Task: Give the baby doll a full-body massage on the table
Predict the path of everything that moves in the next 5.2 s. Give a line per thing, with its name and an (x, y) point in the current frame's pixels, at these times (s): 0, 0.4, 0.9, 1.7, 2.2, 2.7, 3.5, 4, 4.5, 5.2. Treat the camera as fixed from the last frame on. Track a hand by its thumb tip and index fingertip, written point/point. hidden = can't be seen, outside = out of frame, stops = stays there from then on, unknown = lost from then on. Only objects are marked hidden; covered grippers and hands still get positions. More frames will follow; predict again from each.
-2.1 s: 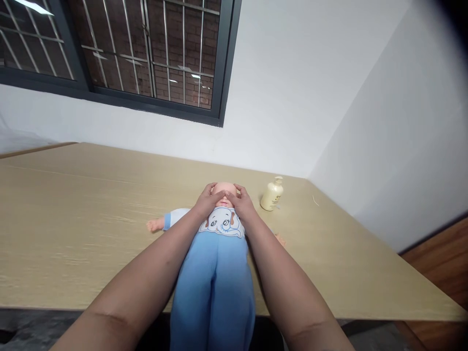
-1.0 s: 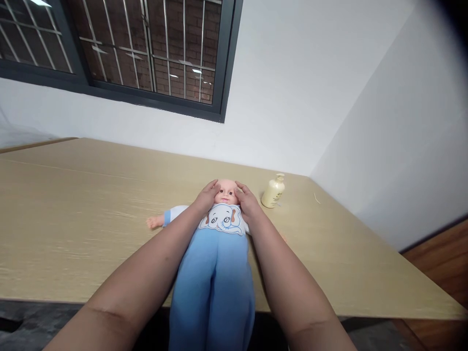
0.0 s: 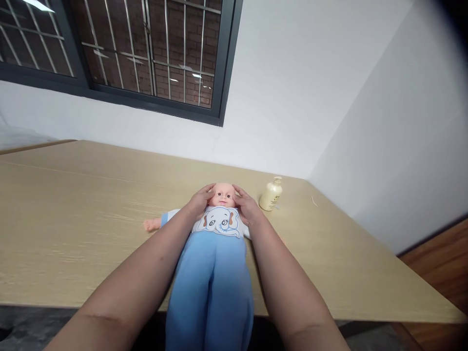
left hand: (219, 191)/(220, 185) (221, 188)/(218, 185) (223, 202)/(215, 181) (220, 195)/(220, 188) (225, 203)/(221, 187) (223, 198)/(220, 187) (222, 197)/(220, 186) (224, 203)/(221, 188) (225, 203)/(220, 186) (221, 194)/(219, 186)
right hand: (231, 195)/(232, 186) (229, 190)/(231, 185) (225, 203)/(228, 187) (233, 195)/(231, 188) (225, 204)/(228, 188) (227, 200)/(233, 188) (230, 197)/(233, 188) (227, 205)/(230, 189) (224, 204)/(232, 188) (231, 194)/(230, 190)

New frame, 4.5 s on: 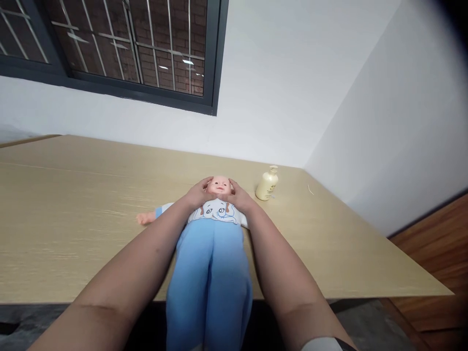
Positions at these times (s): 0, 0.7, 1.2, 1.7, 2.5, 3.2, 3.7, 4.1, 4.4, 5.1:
left hand: (220, 195)/(215, 178) (215, 186)/(214, 178) (218, 193)/(215, 179) (220, 193)/(213, 177) (208, 167)/(211, 169) (265, 157)/(269, 166) (239, 159)/(249, 164) (192, 169)/(211, 176) (183, 172)/(204, 174) (184, 172)/(207, 174)
right hand: (219, 196)/(227, 179) (226, 185)/(225, 181) (223, 194)/(225, 180) (220, 195)/(229, 179) (241, 175)/(238, 175) (272, 180)/(271, 165) (268, 175)/(273, 161) (178, 230)/(189, 184) (182, 237)/(183, 200) (187, 232)/(189, 201)

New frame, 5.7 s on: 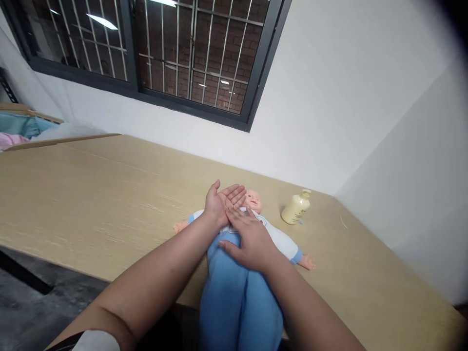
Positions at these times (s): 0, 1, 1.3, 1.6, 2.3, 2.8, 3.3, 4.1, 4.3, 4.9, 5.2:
left hand: (221, 181)/(238, 184) (231, 182)/(255, 190) (223, 179)/(246, 184) (227, 181)/(248, 187) (224, 180)/(243, 185) (233, 183)/(251, 192) (239, 212)/(241, 208) (253, 265)/(269, 238) (255, 258)/(266, 228) (238, 225)/(243, 211) (239, 222)/(241, 209)
right hand: (221, 243)/(227, 210) (220, 242)/(230, 204) (222, 233)/(235, 202) (218, 250)/(226, 209) (220, 254)/(225, 210) (231, 231)/(239, 203) (239, 285)/(225, 254) (263, 221)/(255, 214) (262, 223)/(256, 215) (231, 273)/(225, 230) (255, 235)/(255, 213)

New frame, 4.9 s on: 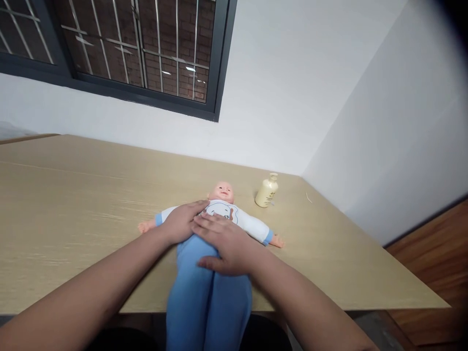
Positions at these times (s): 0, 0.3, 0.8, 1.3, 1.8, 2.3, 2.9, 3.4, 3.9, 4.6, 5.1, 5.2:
baby doll in white top and blue pants: (215, 237) (217, 236) (217, 236) (217, 236) (218, 236) (220, 237) (216, 237) (219, 238) (218, 238) (218, 228) (218, 225) (218, 223)
left hand: (208, 219)/(213, 203) (209, 215)/(212, 203) (228, 245)/(238, 217) (206, 213)/(209, 201) (212, 225)/(214, 205) (226, 246)/(234, 209) (206, 216)/(207, 208) (209, 224)/(211, 208) (174, 229)/(184, 216) (165, 219)/(160, 217) (164, 207)/(158, 211) (163, 206)/(158, 210)
right hand: (198, 268)/(191, 227) (225, 226)/(226, 204) (230, 222)/(230, 204) (231, 230)/(229, 200) (200, 262)/(202, 214) (228, 222)/(230, 204) (238, 219)/(227, 205) (208, 252)/(211, 212) (250, 233)/(238, 218) (265, 228)/(268, 224) (269, 216)/(271, 219) (269, 214)/(270, 218)

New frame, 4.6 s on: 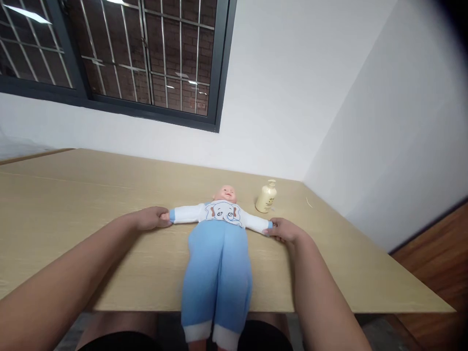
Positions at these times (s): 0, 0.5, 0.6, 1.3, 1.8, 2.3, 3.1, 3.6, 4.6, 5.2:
left hand: (171, 225)/(167, 224) (170, 214)/(165, 218) (170, 213)/(165, 217) (175, 217)/(166, 220) (170, 218)/(166, 219) (173, 213)/(165, 218) (174, 217)/(165, 219) (171, 216)/(168, 216) stops
right hand: (265, 233)/(269, 229) (269, 221)/(272, 224) (269, 219)/(270, 223) (267, 223)/(273, 224) (270, 220)/(269, 220) (267, 218)/(272, 223) (266, 223)/(271, 223) stops

